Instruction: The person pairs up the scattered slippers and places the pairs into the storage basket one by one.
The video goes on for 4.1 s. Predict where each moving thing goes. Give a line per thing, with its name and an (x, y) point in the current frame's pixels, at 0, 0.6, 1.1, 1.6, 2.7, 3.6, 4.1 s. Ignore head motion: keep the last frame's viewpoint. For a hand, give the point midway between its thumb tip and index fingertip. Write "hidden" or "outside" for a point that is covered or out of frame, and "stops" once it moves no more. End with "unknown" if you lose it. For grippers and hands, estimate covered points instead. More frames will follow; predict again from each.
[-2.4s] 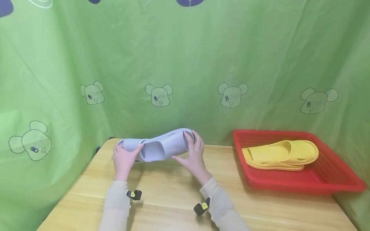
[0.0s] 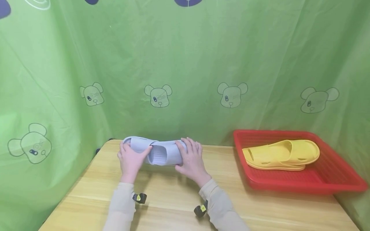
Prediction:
light purple slipper: (145, 146) (147, 145) (152, 145) (154, 148) (154, 152) stops
light purple slipper: (169, 153) (171, 152) (179, 149) (181, 149) (178, 151) stops
left hand: (151, 145) (152, 143) (157, 145) (158, 149) (158, 152) stops
right hand: (185, 153) (187, 153) (194, 149) (196, 149) (192, 151) stops

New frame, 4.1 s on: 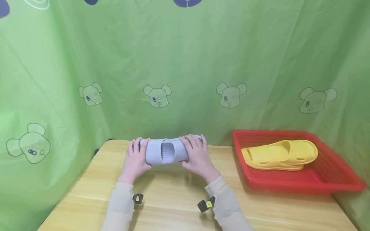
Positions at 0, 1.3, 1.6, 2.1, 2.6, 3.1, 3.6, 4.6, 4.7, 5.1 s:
light purple slipper: (155, 151) (175, 147) (176, 147) (185, 145) (194, 143) (204, 142) (213, 141) (233, 142) (235, 142) (242, 142)
light purple slipper: (176, 150) (196, 145) (197, 145) (206, 143) (216, 141) (226, 141) (237, 139) (259, 141) (262, 141) (272, 142)
left hand: (160, 151) (169, 150) (169, 150) (173, 152) (178, 154) (186, 156) (190, 158) (197, 162) (198, 162) (204, 161)
right hand: (191, 149) (210, 144) (211, 143) (220, 141) (230, 140) (241, 138) (251, 137) (273, 139) (276, 139) (285, 140)

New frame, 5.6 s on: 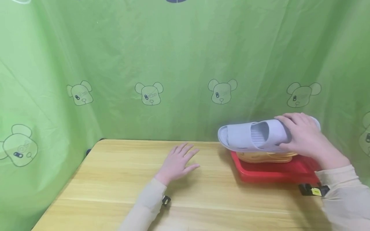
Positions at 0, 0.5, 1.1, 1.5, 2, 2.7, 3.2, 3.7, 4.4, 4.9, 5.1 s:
light purple slipper: (243, 137) (252, 137) (262, 139) (264, 142) (263, 147) (258, 155) (257, 159) (259, 159) stops
light purple slipper: (272, 133) (281, 132) (293, 132) (294, 133) (291, 138) (285, 147) (283, 151) (286, 153) (287, 156) stops
left hand: (207, 156) (218, 157) (229, 153) (236, 154) (243, 155) (246, 151) unknown
right hand: (285, 132) (294, 130) (306, 130) (307, 131) (302, 135) (296, 142) (293, 146) (294, 149) (292, 152) (287, 150) (285, 149)

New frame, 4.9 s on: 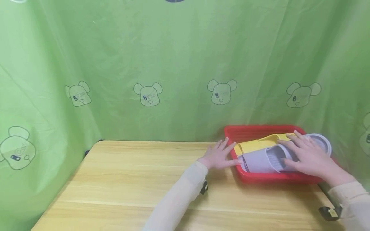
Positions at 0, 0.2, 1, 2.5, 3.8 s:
light purple slipper: (289, 157) (289, 158) (292, 160) (295, 163) (295, 163)
right hand: (287, 150) (285, 149) (289, 152) (293, 155) (294, 151)

